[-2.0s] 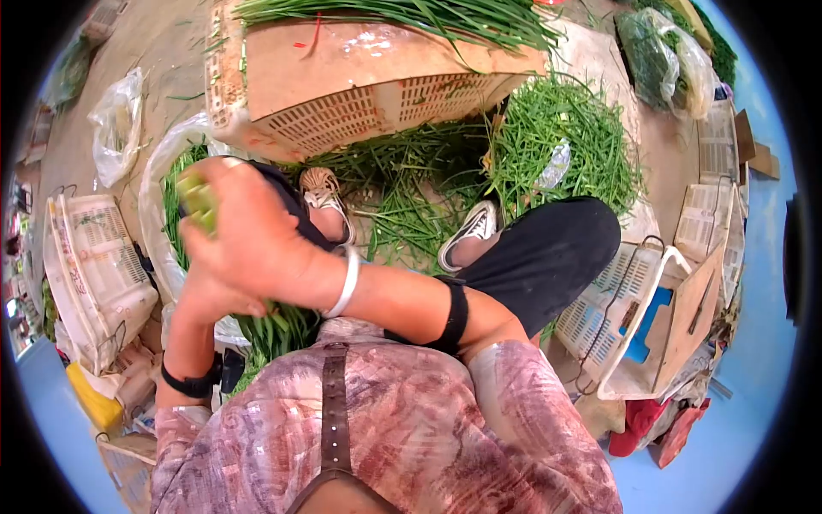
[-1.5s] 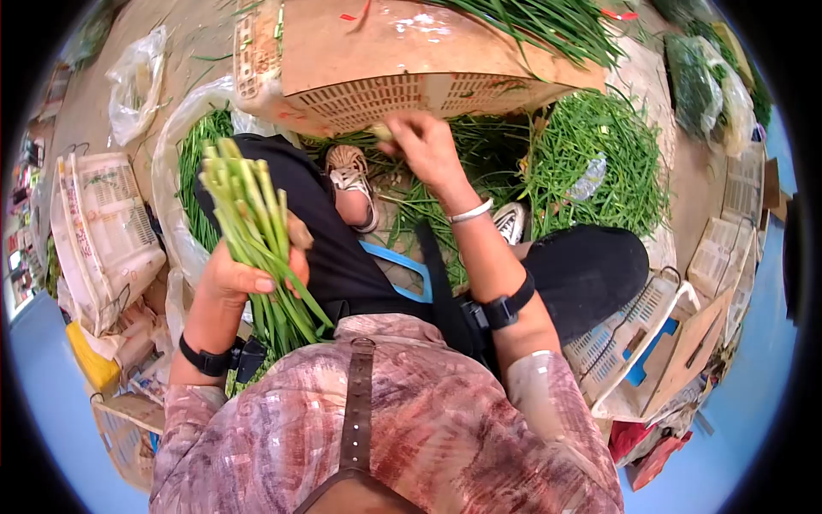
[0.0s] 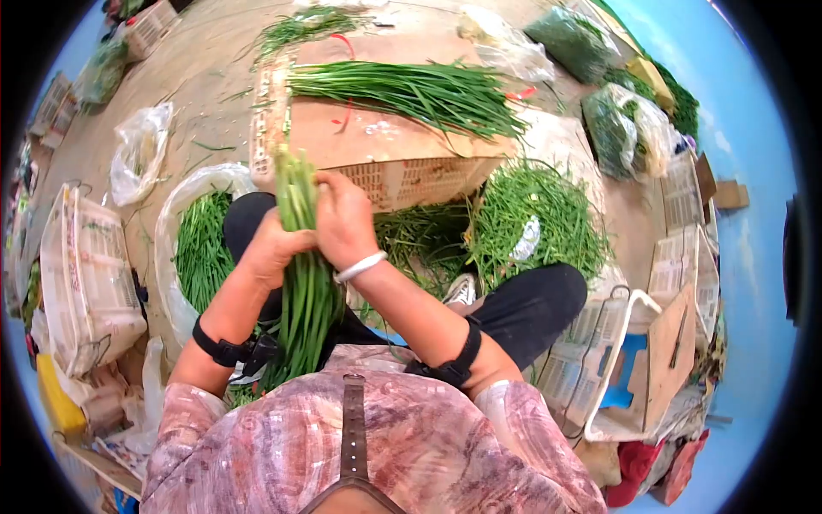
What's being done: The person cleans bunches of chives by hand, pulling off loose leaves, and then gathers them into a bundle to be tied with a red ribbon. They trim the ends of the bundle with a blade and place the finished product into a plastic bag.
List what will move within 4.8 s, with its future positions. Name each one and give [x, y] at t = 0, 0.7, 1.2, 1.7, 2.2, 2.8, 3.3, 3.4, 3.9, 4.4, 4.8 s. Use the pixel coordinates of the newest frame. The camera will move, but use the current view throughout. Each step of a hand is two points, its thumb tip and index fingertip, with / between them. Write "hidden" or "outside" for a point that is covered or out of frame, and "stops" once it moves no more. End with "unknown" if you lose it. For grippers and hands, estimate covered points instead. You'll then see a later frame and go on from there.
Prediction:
bunch of green chives: [304, 263] [373, 116] [435, 77] [436, 57] [413, 130] [429, 199] [439, 208] [434, 211] [425, 209] [499, 195] [509, 191]
left hand: [321, 231]/[324, 207] outside [358, 84]/[391, 65] [352, 113]/[384, 84] [426, 95]/[410, 82] [449, 153]/[443, 144] [456, 177]/[449, 159] [454, 178]/[449, 158] [473, 205]/[457, 174] [375, 222]/[368, 194] [404, 135]/[387, 96]
right hand: [324, 183]/[314, 178] [301, 114]/outside [440, 89]/[384, 62] [418, 108]/[391, 76] [407, 141]/[424, 91] [447, 167]/[468, 140] [515, 108]/[517, 112] [560, 141]/[553, 123] [467, 152]/[473, 146] [594, 150]/[592, 149] [567, 116]/[571, 117]

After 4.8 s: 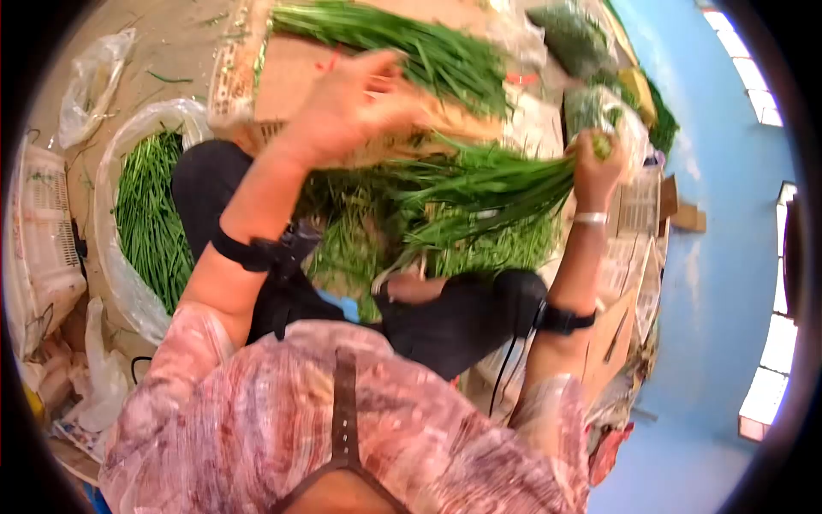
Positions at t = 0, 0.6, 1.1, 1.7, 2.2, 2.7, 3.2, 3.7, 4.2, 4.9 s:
bunch of green chives: [501, 184] [411, 107] [226, 94] outside outside [381, 5] outside hidden hidden hidden
large bundle of green chives: [398, 42] [398, 42] [398, 42] [398, 42] [398, 42] [398, 42] [371, 34] [372, 29] [381, 34] [373, 29]
left hand: [420, 110]/[403, 55] [457, 112]/[468, 36] [246, 52]/[245, 44] outside [346, 74]/[350, 40] [346, 75]/[347, 56] [342, 73]/[344, 62] [357, 80]/[351, 66] [359, 85]/[354, 77] outside
right hand: [584, 130]/[586, 131] [427, 10]/outside [235, 154]/[235, 32] outside [396, 3]/outside [377, 7]/outside [369, 5]/outside [369, 29]/outside [384, 31]/outside [378, 32]/outside

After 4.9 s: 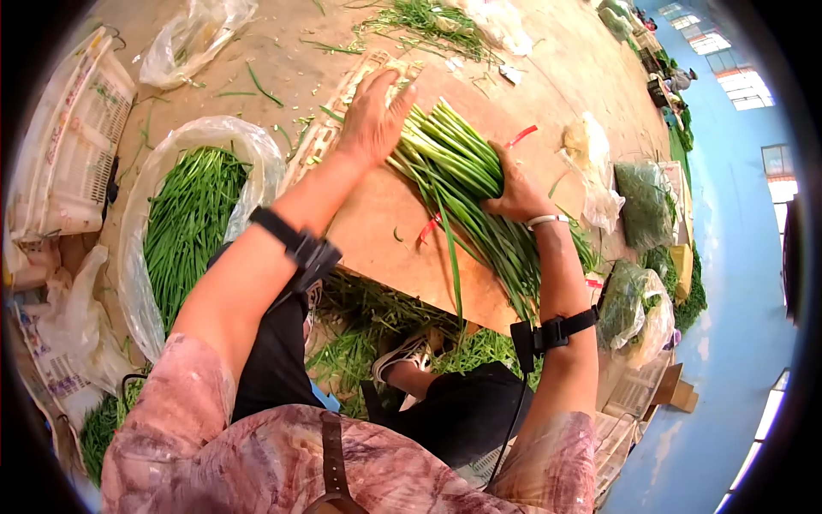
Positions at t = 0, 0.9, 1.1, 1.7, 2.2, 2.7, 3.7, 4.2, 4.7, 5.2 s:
large bundle of green chives: [482, 195] [478, 193] [478, 191] [473, 191] [477, 195] [496, 205] [487, 190] [479, 186] [477, 191] [480, 185]
left hand: [416, 90]/[398, 77] [426, 104]/[415, 98] [428, 117]/[414, 100] [447, 113]/[426, 89] [435, 176]/[431, 95] [424, 192]/[470, 127] [429, 107]/[429, 99] [452, 162]/[426, 92] [431, 182]/[432, 126] [393, 140]/[391, 112]
right hand: [484, 197]/[491, 139] [472, 184]/[482, 136] [473, 174]/[479, 134] [458, 168]/[479, 123] [468, 166]/[485, 128] [456, 174]/[488, 142] [457, 203]/[478, 133] [459, 195]/[484, 120] [460, 139]/[471, 120] [440, 145]/[442, 138]

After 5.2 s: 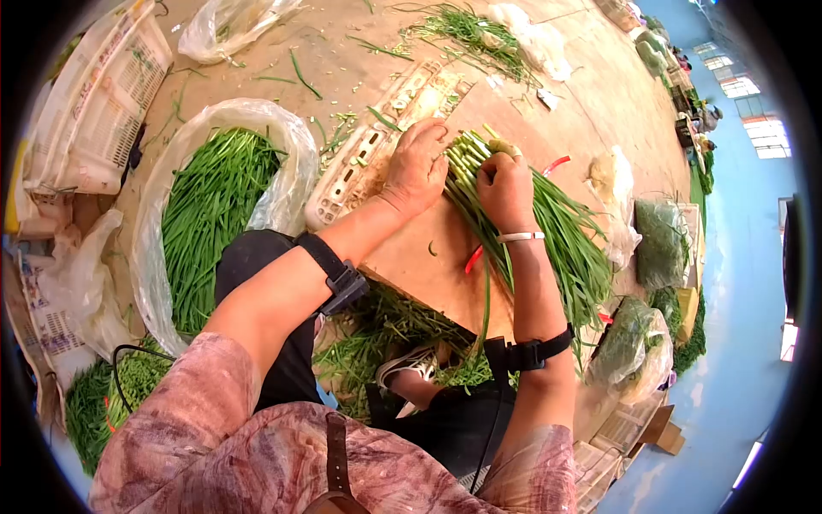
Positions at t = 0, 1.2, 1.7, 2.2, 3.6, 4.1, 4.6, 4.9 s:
large bundle of green chives: [520, 212] [530, 236] [522, 221] [514, 216] [529, 228] stops
left hand: [441, 154]/[444, 126] [483, 137]/[480, 110] [464, 111]/[454, 99] [494, 236]/[483, 238] [249, 201]/[243, 198] [284, 211]/[290, 210] [289, 242]/[270, 212] [288, 239]/[271, 211]
right hand: [485, 166]/[487, 160] [636, 341]/[656, 326] [474, 270]/[537, 217] [534, 179]/[541, 168] [534, 213]/[549, 169] [276, 211]/[256, 197] [278, 223]/[270, 205] [269, 220]/[264, 201]

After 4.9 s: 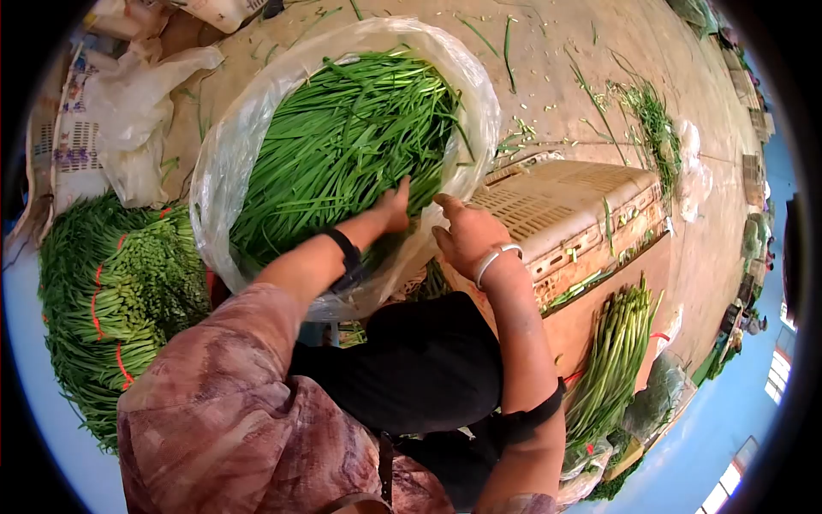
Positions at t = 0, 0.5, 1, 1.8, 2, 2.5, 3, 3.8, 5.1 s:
bunch of green chives: hidden [366, 190] [386, 201] [401, 202] [400, 206] [401, 230] [396, 311] [403, 346] outside
left hand: [405, 213]/[404, 172] [374, 207]/[389, 182] [379, 228]/[385, 186] [387, 233]/[395, 168] [397, 232]/[407, 175] [379, 271]/[394, 226] [365, 326]/[391, 306] [392, 324]/[415, 319] outside
right hand: [440, 227]/[442, 195] [447, 210]/[455, 185] [407, 148]/[428, 150] [435, 156]/[445, 155] [435, 158]/[444, 155] [402, 211]/[411, 188] [376, 313]/[396, 288] [400, 338]/[421, 321] outside

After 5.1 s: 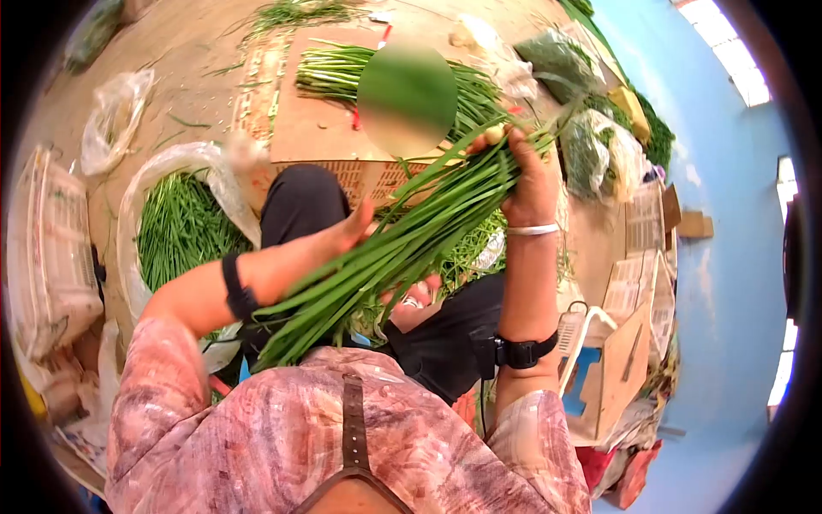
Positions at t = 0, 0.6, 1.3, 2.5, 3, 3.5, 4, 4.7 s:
bunch of green chives: [408, 238] [387, 267] [394, 263] [397, 264] [385, 268] [380, 259] [385, 257] [379, 253]
left hand: [365, 192]/[444, 246] [368, 310]/[387, 297] [383, 309]/[382, 303] [374, 319]/[381, 300] [350, 318]/[368, 304] [339, 309]/[357, 295] [352, 305]/[373, 274] [349, 301]/[369, 268]
right hand: [511, 128]/[506, 126] [510, 188]/[507, 182] [494, 197]/[489, 196] [475, 195]/[473, 188] [465, 204]/[431, 202] [508, 204]/[514, 200] [470, 212]/[465, 216] [525, 199]/[523, 192]

